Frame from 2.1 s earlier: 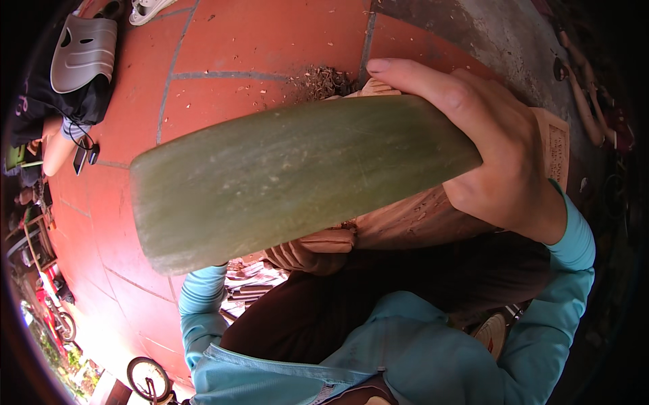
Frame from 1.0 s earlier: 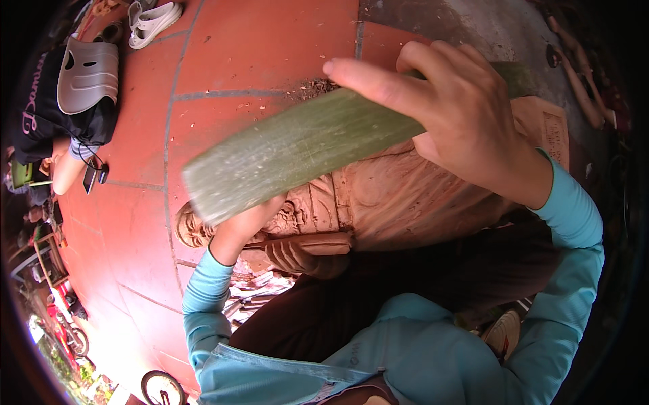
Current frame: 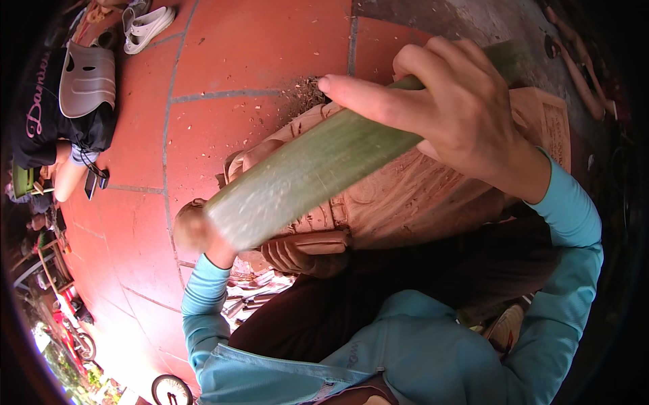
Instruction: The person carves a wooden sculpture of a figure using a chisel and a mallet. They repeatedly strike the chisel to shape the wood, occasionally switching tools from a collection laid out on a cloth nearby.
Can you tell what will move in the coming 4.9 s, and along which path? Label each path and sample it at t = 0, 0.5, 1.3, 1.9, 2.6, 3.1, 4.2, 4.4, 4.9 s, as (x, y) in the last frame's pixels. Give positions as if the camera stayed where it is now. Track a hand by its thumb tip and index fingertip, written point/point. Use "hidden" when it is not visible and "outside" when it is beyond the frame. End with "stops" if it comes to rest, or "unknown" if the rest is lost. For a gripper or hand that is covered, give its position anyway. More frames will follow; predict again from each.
green bar-shaped mallet: (370, 140) (370, 123) (345, 126) (348, 88) (328, 81) (351, 81) (466, 101) (489, 101) (473, 126)
wide flat chisel with wooden handle: hidden hidden hidden hidden hidden hidden (352, 153) (337, 153) (333, 153)
left hand: (279, 186)/(278, 164) (285, 192)/(288, 175) (258, 169)/(254, 155) (277, 152)/(282, 137) (272, 157)/(269, 140) (288, 148)/(288, 129) (409, 174)/(386, 168) (405, 147)/(373, 158) (382, 165)/(365, 160)
right hand: (411, 99)/(348, 73) (420, 96)/(358, 66) (403, 86)/(334, 51) (373, 47)/(326, 24) (382, 74)/(353, 23) (402, 59)/(334, 38) (412, 78)/(411, 46) (430, 79)/(429, 39) (456, 77)/(452, 48)

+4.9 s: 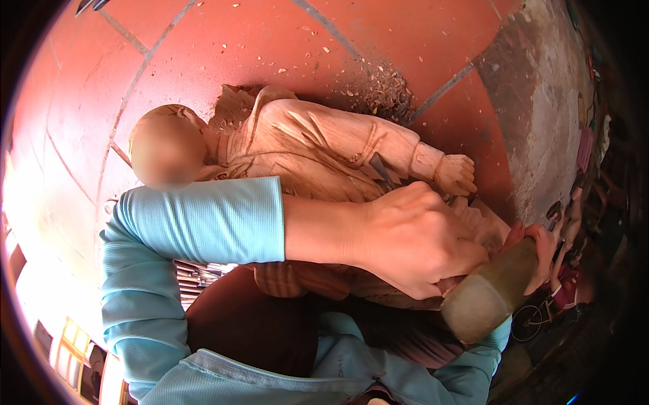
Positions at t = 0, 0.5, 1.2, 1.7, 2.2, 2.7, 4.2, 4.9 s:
green bar-shaped mallet: (502, 278) (524, 298) (526, 295) (513, 283) (532, 306) (513, 254) (498, 113) hidden
wide flat chisel with wooden handle: (408, 210) (410, 205) (413, 221) (419, 205) (418, 207) (424, 191) (150, 255) (150, 255)
left hand: (441, 266)/(441, 259) (443, 264)/(447, 252) (438, 274)/(441, 263) (456, 254)/(461, 244) (439, 264)/(449, 251) (455, 247)/(481, 229) (193, 290)/(185, 294) (202, 283)/(201, 282)
right hand: (521, 232)/(549, 236) (528, 228)/(551, 236) (519, 238)/(550, 236) (522, 231)/(547, 231) (527, 241)/(551, 245) (522, 226)/(547, 223) (476, 135)/(493, 118) unknown

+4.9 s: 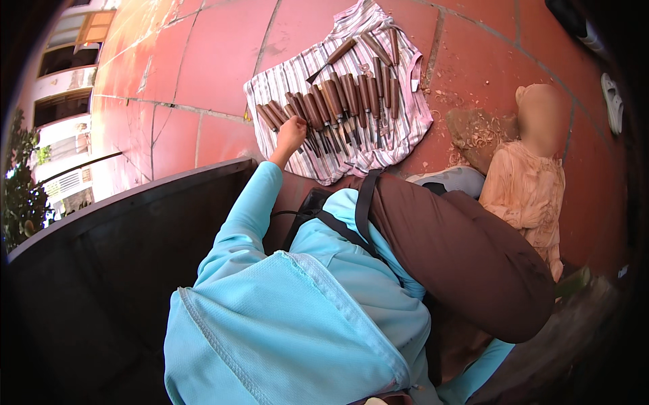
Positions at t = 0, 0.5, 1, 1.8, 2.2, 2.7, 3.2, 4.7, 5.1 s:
green bar-shaped mallet: hidden hidden hidden (558, 277) (557, 271) (561, 274) (553, 276) (554, 274) (577, 282)
flared chisel with dark wooden handle: hidden hidden (300, 138) (327, 63) outside (622, 173) (592, 211) stops
left hand: (305, 126)/(301, 125) (315, 138)/(306, 143) (309, 143)/(305, 145) (305, 70)/(305, 68) (387, 17)/(380, 15) unknown

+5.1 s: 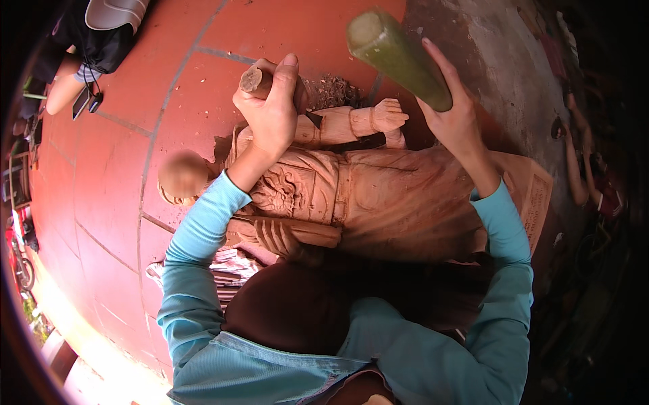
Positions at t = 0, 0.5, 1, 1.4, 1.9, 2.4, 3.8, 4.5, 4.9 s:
green bar-shaped mallet: (411, 69) (389, 50) (362, 9) (410, 54) (391, 67) (376, 63) (377, 48) (411, 70) (407, 77)
flared chisel with dark wooden handle: (276, 93) (282, 95) (286, 93) hidden hidden hidden (270, 94) (243, 95) (223, 97)
left hand: (290, 57)/(284, 85) (299, 63)/(304, 72) (305, 75)/(306, 82) (307, 67)/(304, 86) (288, 90)/(287, 102) (286, 73)/(288, 78) (284, 60)/(294, 74) (299, 84)/(300, 91) (228, 69)/(225, 90)
right hand: (418, 86)/(425, 43) (419, 45)/outside (413, 35)/outside (429, 37)/outside (418, 59)/(348, 22) (419, 64)/(357, 12) (446, 78)/outside (460, 65)/(378, 21) (470, 92)/(430, 31)

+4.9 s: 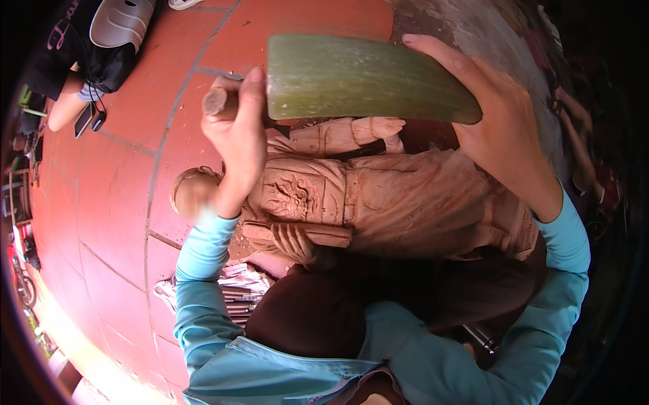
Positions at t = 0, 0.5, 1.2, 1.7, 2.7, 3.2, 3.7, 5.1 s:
green bar-shaped mallet: (401, 83) (419, 86) (412, 69) (404, 85) (386, 89) (397, 92) (398, 96) (394, 97)
flared chisel with dark wooden handle: (238, 107) (178, 329) hidden hidden hidden hidden hidden hidden
flat chisel with brown wooden handle: hidden hidden hidden hidden (205, 326) (266, 68) (288, 88) (299, 105)
left hand: (243, 82)/(240, 101) (177, 320)/(174, 325) (245, 320)/(237, 322) (241, 319)/(242, 330) (205, 316)/(205, 319) (280, 20)/(267, 18) (293, 42)/(287, 71) (309, 70)/(304, 97)
right hand: (456, 91)/(417, 42) (433, 102)/(430, 75) (421, 88)/(420, 69) (413, 101)/(413, 78) (403, 106)/(407, 85) (408, 109)/(412, 87) stops

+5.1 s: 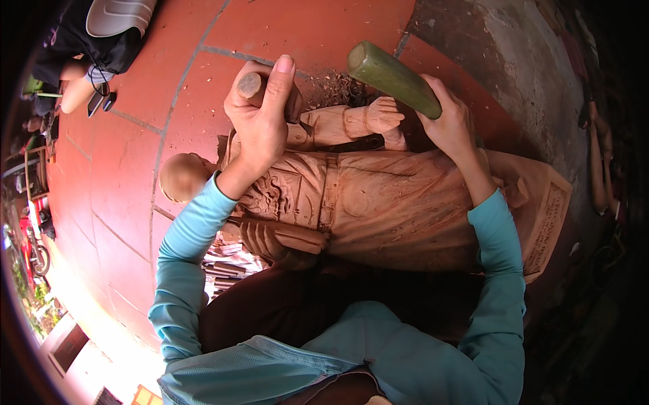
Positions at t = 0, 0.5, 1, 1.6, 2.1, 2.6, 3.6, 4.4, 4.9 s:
green bar-shaped mallet: (403, 85) (412, 69) (402, 93) (376, 70) (397, 96) (370, 74) (506, 87) (553, 177) (543, 130)
flat chisel with brown wooden handle: (269, 99) (279, 100) (265, 118) (270, 116) (269, 136) (262, 119) (377, 175) (356, 138) (360, 132)
left hand: (281, 59)/(275, 90) (301, 68)/(296, 89) (292, 91)/(292, 93) (288, 90)/(294, 94) (299, 104)/(300, 104) (281, 84)/(288, 94) (390, 211)/(403, 202) (390, 135)/(376, 135) (387, 139)/(382, 131)
right hand: (420, 104)/(422, 76) (422, 93)/(428, 52) (425, 94)/(373, 41) (408, 102)/(373, 28) (434, 93)/(379, 44) (435, 89)/(398, 37) (479, 116)/(493, 77) (498, 146)/(523, 109) (494, 137)/(510, 95)

